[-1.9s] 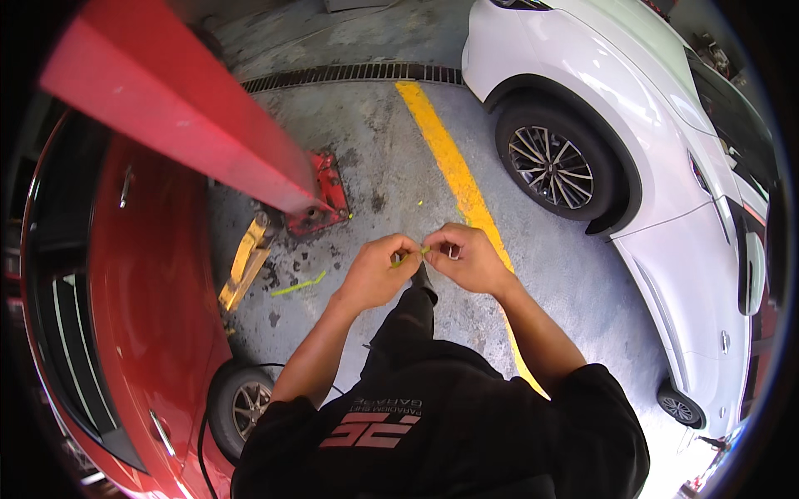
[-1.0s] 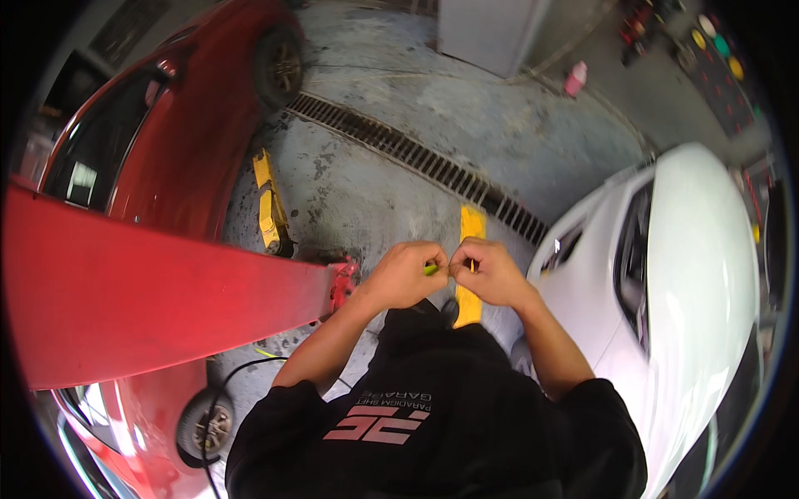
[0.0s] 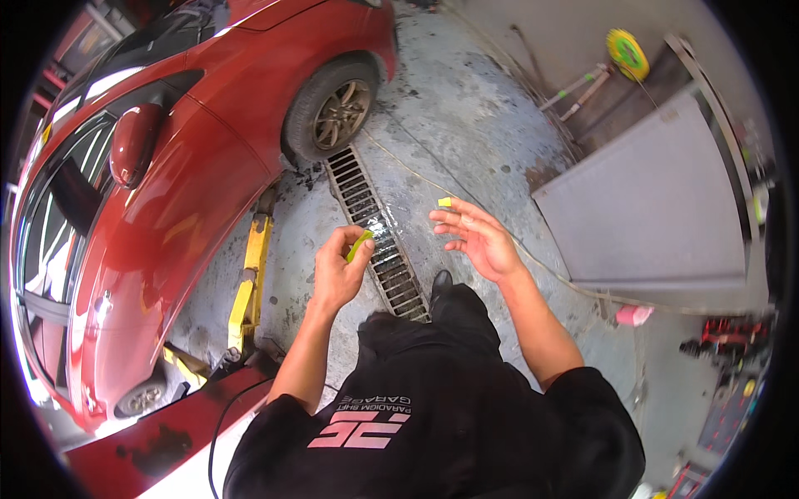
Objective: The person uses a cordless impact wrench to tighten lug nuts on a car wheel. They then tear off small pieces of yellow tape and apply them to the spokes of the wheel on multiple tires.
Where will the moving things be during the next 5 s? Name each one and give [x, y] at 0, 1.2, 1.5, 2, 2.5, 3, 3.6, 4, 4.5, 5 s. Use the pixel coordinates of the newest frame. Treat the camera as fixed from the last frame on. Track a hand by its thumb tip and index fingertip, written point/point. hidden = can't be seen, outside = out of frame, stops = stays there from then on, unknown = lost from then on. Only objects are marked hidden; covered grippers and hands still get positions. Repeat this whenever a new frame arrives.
yellow tape strip: [358, 243] [341, 148] [345, 145] [351, 146] [350, 146] [350, 148] stops
small yellow tape piece: [444, 202] [317, 124] [316, 121] [334, 108] [336, 108] hidden hidden hidden [326, 112] [330, 114]
left hand: [370, 245]/[363, 238] [351, 148]/[336, 145] [357, 146]/[339, 143] [363, 149]/[346, 142] [364, 148]/[345, 142] [364, 150]/[346, 144] stops
right hand: [463, 219]/[445, 205] [328, 138]/[323, 116] [326, 140]/[324, 115] [337, 130]/[333, 109] [339, 128]/[338, 107] [321, 136]/[321, 114] [316, 139]/[319, 114] [316, 141]/[319, 116] [327, 131]/[326, 113] [331, 115]/[328, 115]

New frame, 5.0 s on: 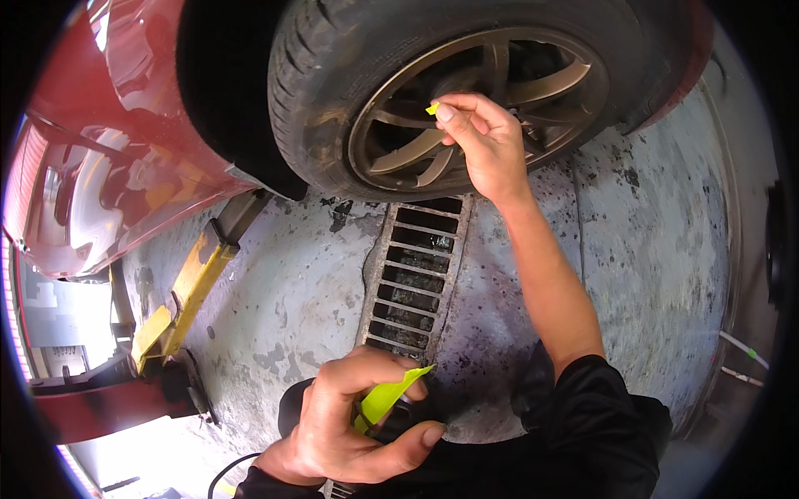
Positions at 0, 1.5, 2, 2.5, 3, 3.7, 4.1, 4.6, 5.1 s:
yellow tape strip: [385, 399] [372, 398] [374, 387] [349, 316] [370, 330] [353, 335] [359, 338] [332, 349] [334, 352]
small yellow tape piece: [433, 109] [405, 106] [403, 108] stops
small yellow tape piece: hidden hidden hidden hidden hidden hidden hidden [445, 123] [418, 111]
left hand: [437, 431]/[396, 363] [427, 432]/[391, 368] [426, 415]/[387, 354] [367, 326]/[336, 278] [388, 331]/[325, 247] [381, 320]/[373, 311] [378, 326]/[372, 316] [358, 324]/[347, 321] [363, 327]/[353, 325]
right hand: [439, 111]/[431, 106] [405, 109]/[413, 96] [399, 104]/[413, 87] [417, 119]/[417, 112] [407, 305]/[378, 277] [407, 307]/[393, 296] [400, 306]/[395, 298] [447, 125]/[441, 120] [421, 106]/[417, 108]

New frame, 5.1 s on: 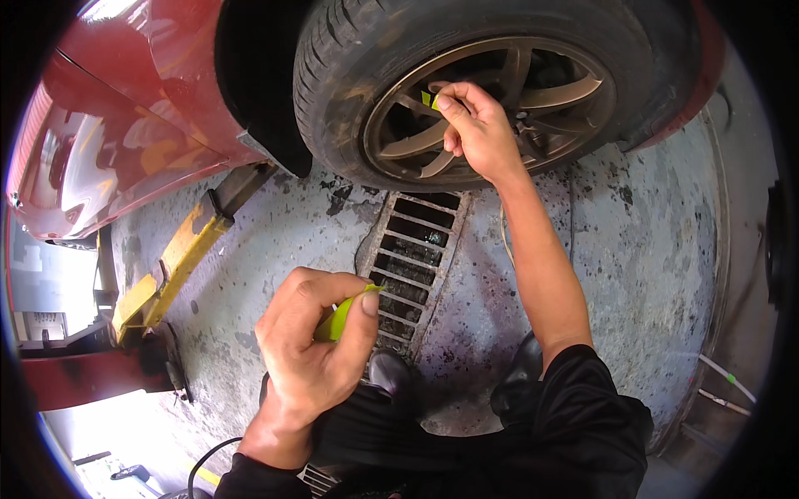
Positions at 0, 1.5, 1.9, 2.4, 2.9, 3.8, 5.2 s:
yellow tape strip: [338, 319] [351, 325] [348, 325] [360, 284] [359, 294] [333, 298] [337, 309]
small yellow tape piece: hidden hidden hidden hidden hidden [447, 130] [446, 103]
left hand: [370, 297]/[360, 293] [382, 306]/[372, 299] [378, 303]/[371, 291] [372, 288]/[316, 205] [375, 290]/[348, 234] [356, 273]/[347, 274] [366, 284]/[354, 282]
right hand: [440, 99]/[435, 100] [435, 89]/[441, 88] [429, 99]/[435, 93] [419, 178]/[416, 153] [395, 276]/[384, 265] [454, 133]/[450, 128] [445, 101]/[445, 100]

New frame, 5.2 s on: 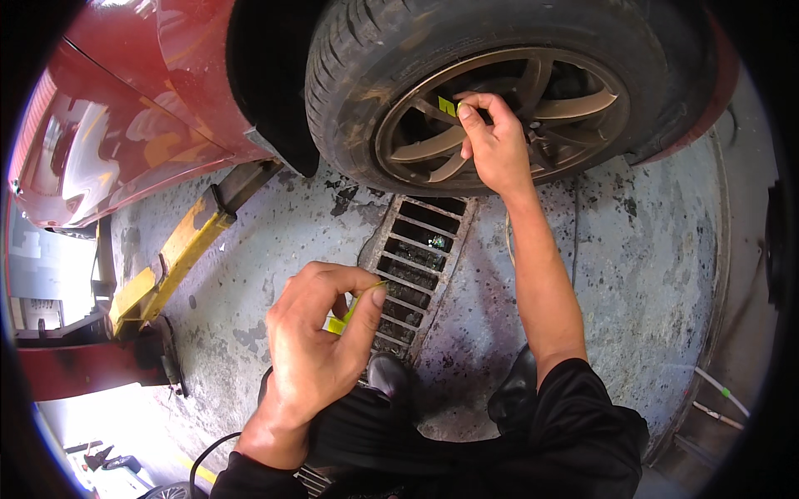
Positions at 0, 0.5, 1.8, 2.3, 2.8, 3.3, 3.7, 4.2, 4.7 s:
yellow tape strip: [345, 317] [346, 316] [358, 300] [345, 295] [341, 313] [340, 312] [341, 313] [345, 318] [345, 324]
small yellow tape piece: hidden hidden hidden [426, 186] [473, 113] stops
right hand: [460, 107]/[459, 105] [455, 102]/[466, 89] [400, 281]/[398, 268] [438, 177]/[433, 178] [476, 112]/[477, 109] [475, 109]/[475, 106] [473, 109]/[475, 105] [477, 103]/[475, 88] [470, 155]/[467, 115]

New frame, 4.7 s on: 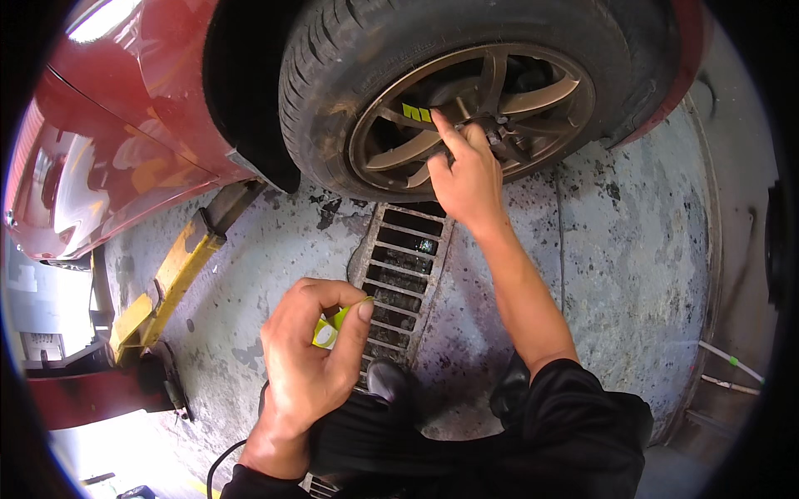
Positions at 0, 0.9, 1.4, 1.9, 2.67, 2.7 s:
yellow tape strip: [331, 326] [339, 345] [340, 336] [341, 344] [462, 274] [499, 265]
left hand: [362, 307]/[353, 304] [372, 325]/[360, 321] [374, 322]/[367, 315] [379, 327]/[372, 322] [493, 317]/[451, 229] [530, 315]/[471, 203]
right hand: [443, 156]/[438, 118] [426, 164]/[432, 107] [401, 163]/[409, 102] [428, 167]/[440, 106] [486, 190]/[462, 171] [529, 197]/[474, 190]

